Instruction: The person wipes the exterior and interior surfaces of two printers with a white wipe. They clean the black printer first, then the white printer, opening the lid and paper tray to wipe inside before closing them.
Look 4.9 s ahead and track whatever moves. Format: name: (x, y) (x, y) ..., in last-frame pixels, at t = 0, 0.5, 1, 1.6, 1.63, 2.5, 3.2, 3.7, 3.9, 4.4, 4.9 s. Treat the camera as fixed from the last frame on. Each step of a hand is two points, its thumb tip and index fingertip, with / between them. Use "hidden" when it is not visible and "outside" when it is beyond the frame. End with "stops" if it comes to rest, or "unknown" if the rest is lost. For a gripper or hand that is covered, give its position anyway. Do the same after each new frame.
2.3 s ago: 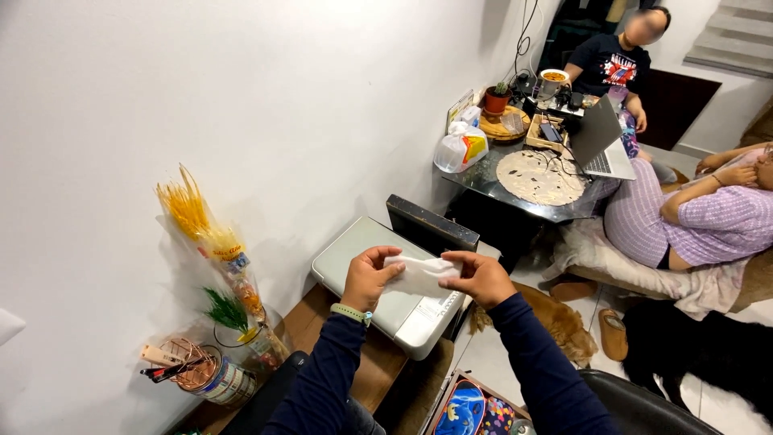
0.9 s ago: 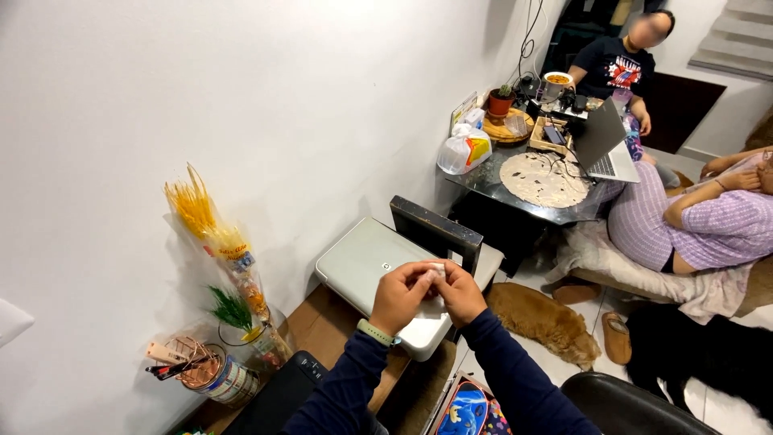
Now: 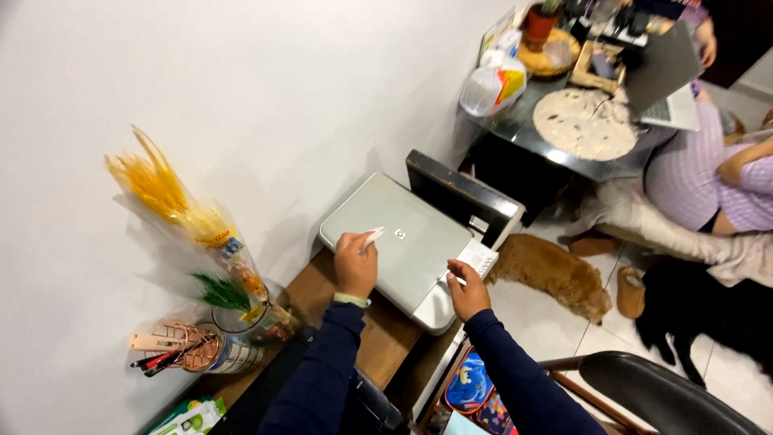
white wipe: (373, 237) (388, 267) (367, 223) (373, 190) (374, 189) (392, 200) (371, 184) (445, 232) (450, 246) (428, 260) (432, 266)
left hand: (371, 243)/(372, 235) (396, 272)/(409, 263) (377, 233)/(383, 210) (379, 201)/(383, 181) (380, 202)/(385, 182) (400, 212)/(409, 189) (375, 196)/(377, 176) (462, 241)/(461, 221) (469, 266)/(468, 243) (457, 279)/(449, 252) (457, 287)/(455, 259)
right hand: (450, 275)/(450, 263) (429, 263)/(433, 245) (434, 258)/(439, 249) (418, 227)/(425, 217) (418, 227)/(425, 216) (423, 223)/(427, 210) (454, 244)/(464, 229) (481, 256)/(479, 234) (479, 257)/(475, 234) (486, 251)/(489, 234) (472, 247)/(488, 237)

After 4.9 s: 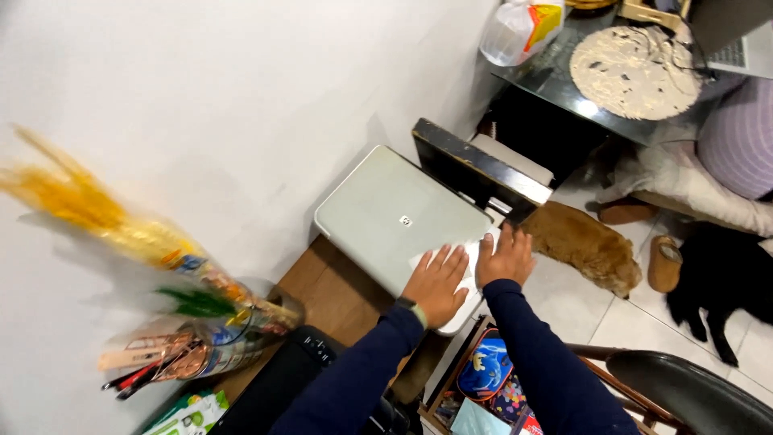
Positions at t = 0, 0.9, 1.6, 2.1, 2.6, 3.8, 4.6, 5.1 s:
white wipe: (440, 265) (333, 218) (353, 234) (327, 199) (402, 245) (372, 159) (458, 226) (491, 263)
left hand: (468, 291)/(467, 256) (368, 230)/(336, 211) (375, 252)/(358, 223) (359, 204)/(336, 185) (425, 270)/(428, 240) (397, 172)/(382, 149) (489, 252)/(478, 219) (512, 302)/(509, 261)
right hand: (487, 238)/(506, 226) (414, 260)/(423, 234) (419, 255)/(425, 232) (417, 253)/(424, 230) (429, 252)/(433, 227) (417, 255)/(432, 229) (512, 266)/(513, 253) (523, 264)/(510, 251)

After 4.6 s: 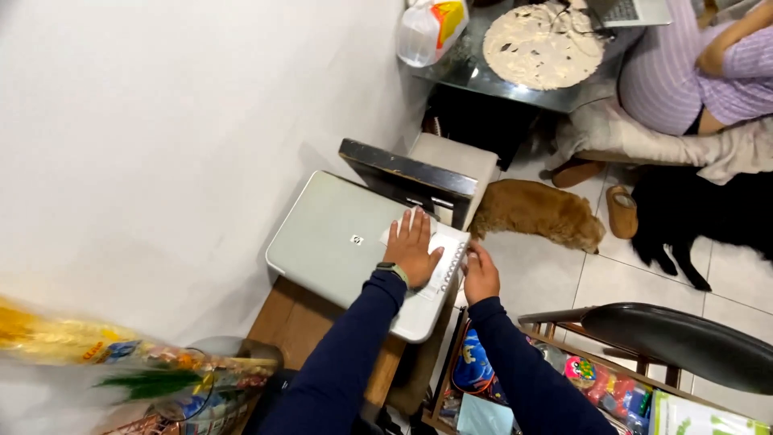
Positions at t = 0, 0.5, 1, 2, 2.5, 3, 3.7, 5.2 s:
white wipe: (408, 231) (447, 259) (423, 296) (403, 310) (391, 344) (369, 326) (290, 260) (392, 324)
left hand: (443, 249)/(427, 219) (475, 292)/(464, 252) (450, 322)/(439, 282) (433, 340)/(416, 296) (428, 360)/(402, 328) (393, 320)/(373, 306) (322, 263)/(300, 247) (423, 349)/(410, 316)
right hand: (472, 254)/(471, 242) (480, 251)/(467, 241) (475, 257)/(459, 230) (452, 259)/(457, 239) (431, 288)/(453, 248) (417, 270)/(420, 247) (377, 274)/(386, 245) (461, 240)/(451, 225)

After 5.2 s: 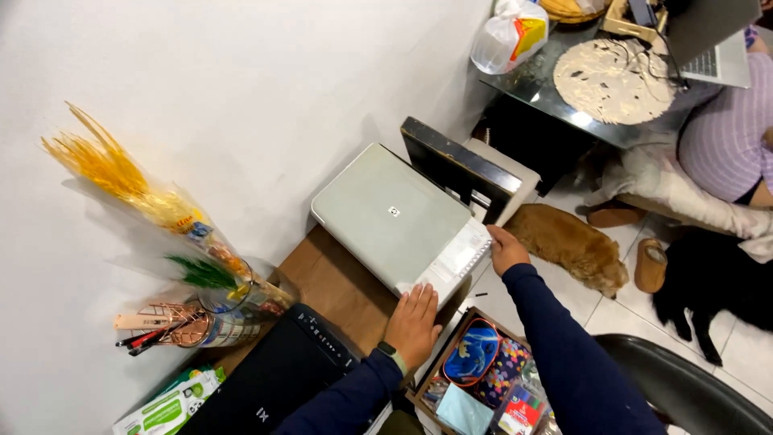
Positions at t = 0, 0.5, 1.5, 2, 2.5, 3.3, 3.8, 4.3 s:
white wipe: (418, 296) (464, 248) (399, 311) (397, 316) (387, 316) (363, 295) (327, 275) (325, 247)
white and grey HP printer: (401, 226) (396, 232) (401, 248) (403, 250) (397, 251) (397, 248) (383, 248) (380, 254)
left hand: (440, 326)/(436, 293) (481, 282)/(483, 250) (413, 345)/(419, 309) (405, 337)/(418, 318) (391, 336)/(405, 317) (355, 283)/(350, 283) (317, 270)/(328, 268) (316, 239)/(321, 240)
right hand: (496, 243)/(490, 228) (494, 259)/(482, 246) (468, 295)/(480, 278) (466, 302)/(480, 287) (453, 305)/(471, 290) (437, 257)/(454, 248) (414, 288)/(437, 280) (378, 312)/(406, 299)

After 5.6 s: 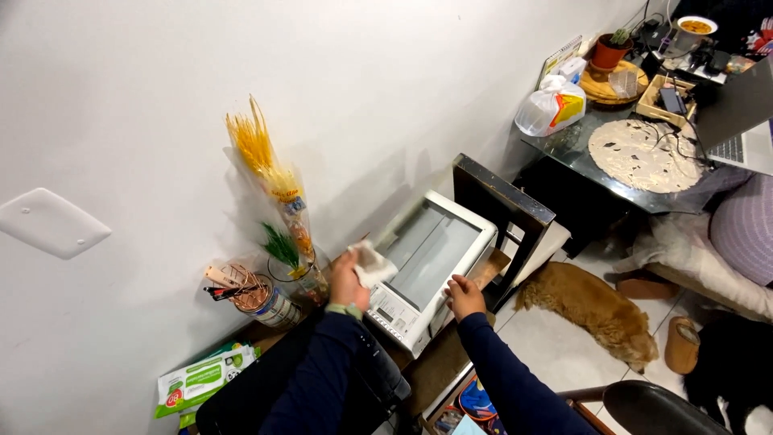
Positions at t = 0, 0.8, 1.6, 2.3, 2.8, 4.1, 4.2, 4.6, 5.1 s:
white wipe: (373, 265) (330, 213) (379, 298) (396, 303) (362, 278) (463, 259) (471, 249) (487, 217) (437, 188)
left hand: (353, 248)/(357, 241) (327, 224)/(322, 207) (398, 314)/(397, 306) (428, 331)/(406, 298) (400, 292)/(376, 273) (484, 289)/(483, 264) (491, 277)/(490, 255) (504, 233)/(501, 216) (462, 207)/(445, 185)
right hand: (449, 282)/(452, 278) (454, 288)/(458, 283) (436, 307)/(441, 293) (437, 311)/(451, 289) (434, 328)/(451, 295) (494, 298)/(499, 274) (501, 290)/(506, 266) (503, 258)/(510, 235) (488, 233)/(500, 219)

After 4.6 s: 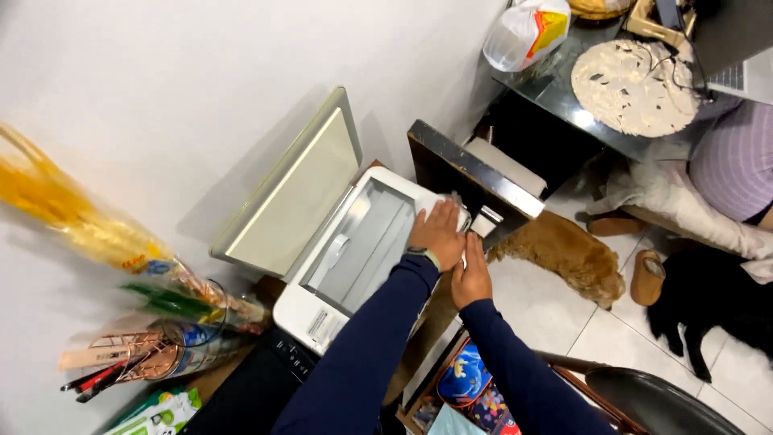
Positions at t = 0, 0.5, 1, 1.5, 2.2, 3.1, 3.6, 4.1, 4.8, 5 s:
white wipe: (440, 210) (376, 174) (367, 180) (320, 241) (307, 333) (382, 334) (408, 346) (424, 342) (450, 315) (447, 328)
left hand: (461, 232)/(457, 206) (410, 195)/(386, 168) (391, 202)/(379, 178) (338, 259)/(322, 235) (340, 345)/(317, 322) (399, 364)/(398, 334) (409, 362)/(418, 341) (461, 364)/(434, 335) (477, 341)/(464, 308) (470, 350)/(452, 320)
right hand: (462, 262)/(469, 233) (441, 234)/(456, 214) (438, 232)/(455, 214) (429, 232)/(452, 213) (383, 323)/(404, 289) (444, 351)/(459, 326) (445, 343)/(452, 329) (463, 336)/(460, 325) (475, 312)/(472, 308) (482, 308)/(479, 300)

